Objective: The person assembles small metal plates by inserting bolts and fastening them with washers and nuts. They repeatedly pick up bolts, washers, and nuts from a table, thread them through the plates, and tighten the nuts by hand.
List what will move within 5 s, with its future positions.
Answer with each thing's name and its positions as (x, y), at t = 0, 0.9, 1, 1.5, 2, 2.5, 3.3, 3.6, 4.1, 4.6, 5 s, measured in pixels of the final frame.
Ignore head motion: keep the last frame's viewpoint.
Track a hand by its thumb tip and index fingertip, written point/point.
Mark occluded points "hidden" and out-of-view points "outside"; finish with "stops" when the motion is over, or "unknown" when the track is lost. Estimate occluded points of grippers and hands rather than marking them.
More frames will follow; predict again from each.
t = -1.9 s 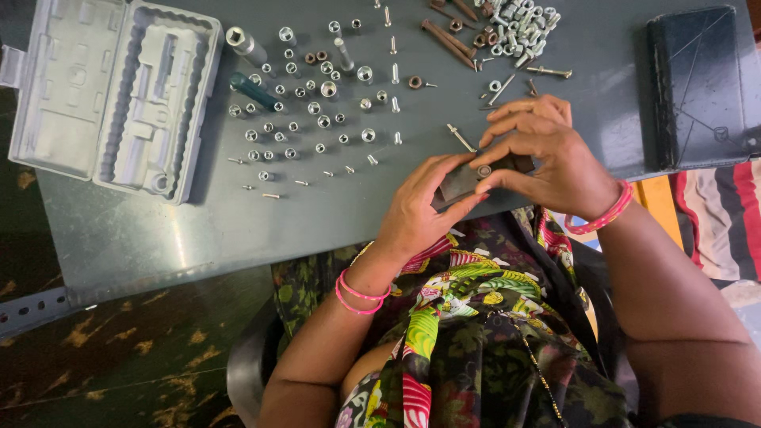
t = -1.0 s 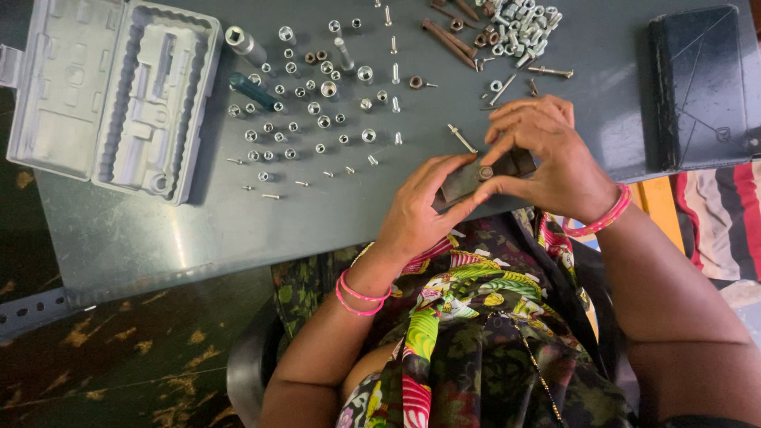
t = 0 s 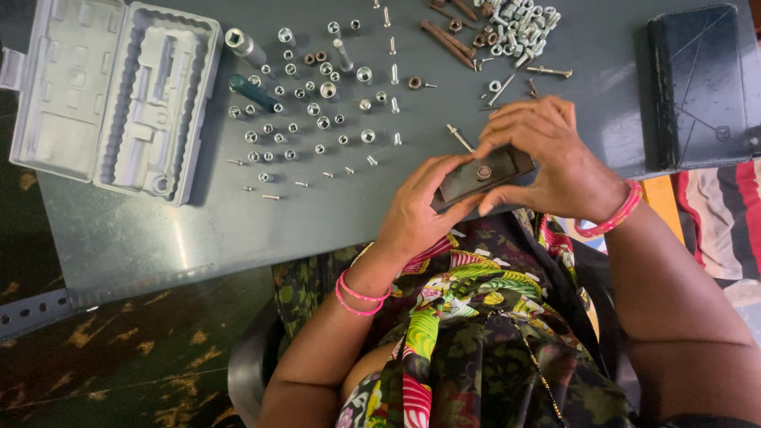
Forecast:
bolted stack of rusty metal plates: (483, 174) (478, 175) (476, 173) (479, 167) (479, 167) (481, 171) outside outside outside stops
small rusty hex nut: (483, 172) (488, 167) (484, 166) (489, 151) (488, 156) (492, 165) outside outside outside outside outside
left hand: (478, 199)/(469, 156) (487, 196)/(470, 151) (485, 196)/(469, 149) (480, 189)/(462, 142) (480, 192)/(464, 147) (477, 197)/(465, 150) outside outside outside outside outside
right hand: (486, 209)/(482, 155) (491, 182)/(476, 163) (489, 182)/(478, 161) (490, 169)/(482, 145) (489, 202)/(473, 140) (491, 192)/(480, 143) outside outside outside outside outside

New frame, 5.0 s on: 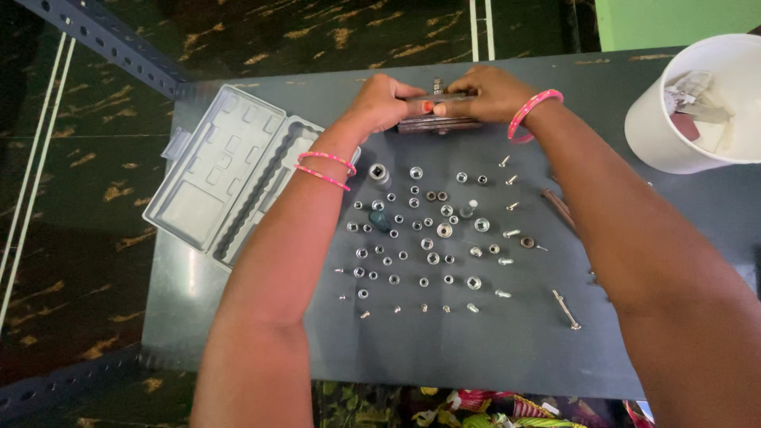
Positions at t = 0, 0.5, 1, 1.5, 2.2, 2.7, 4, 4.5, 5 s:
bolted stack of rusty metal plates: (438, 114) (436, 111) (442, 134) stops
small rusty hex nut: (438, 90) (434, 88) (437, 109) stops
long silver bolt: (566, 309) (566, 309) (566, 309) (566, 309) (565, 325) hidden (591, 288) stops
left hand: (429, 109)/(424, 94) (428, 102)/(418, 95) (337, 96)/(349, 82) (564, 357)/(576, 343) (578, 370)/(585, 350) (585, 357)/(611, 348) (616, 359)/(620, 343) (604, 343)/(617, 330) (589, 344)/(605, 334)
right hand: (438, 117)/(447, 96) (447, 116)/(449, 91) (564, 156)/(560, 130) (614, 283)/(617, 269) (582, 300)/(586, 295) (610, 257)/(613, 251) (636, 249)/(633, 245) (582, 260)/(584, 248) (606, 191)/(607, 190)

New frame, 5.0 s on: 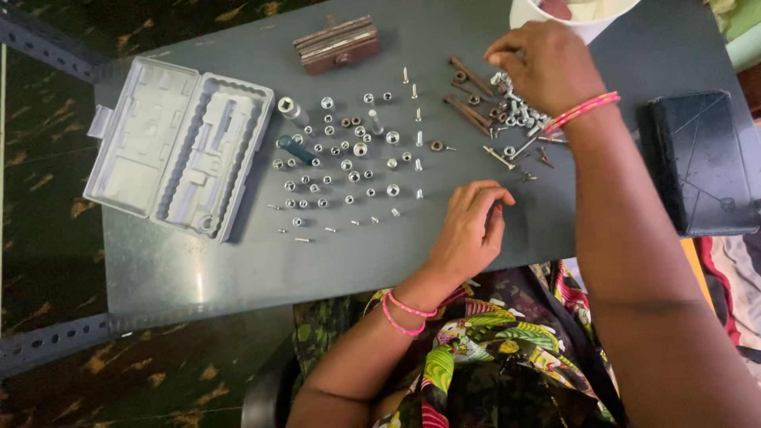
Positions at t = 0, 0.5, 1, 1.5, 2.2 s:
long rusty bolt: (471, 76) (465, 72) (499, 87) (499, 179) (488, 168)
left hand: (496, 211)/(505, 197) (498, 208)/(504, 193) (501, 200)/(492, 173) (495, 198)/(498, 186) (485, 189)/(494, 178)
right hand: (495, 61)/(498, 60) (476, 88)/(485, 83) (527, 88)/(530, 75) (513, 165)/(492, 132) (460, 78)/(459, 71)

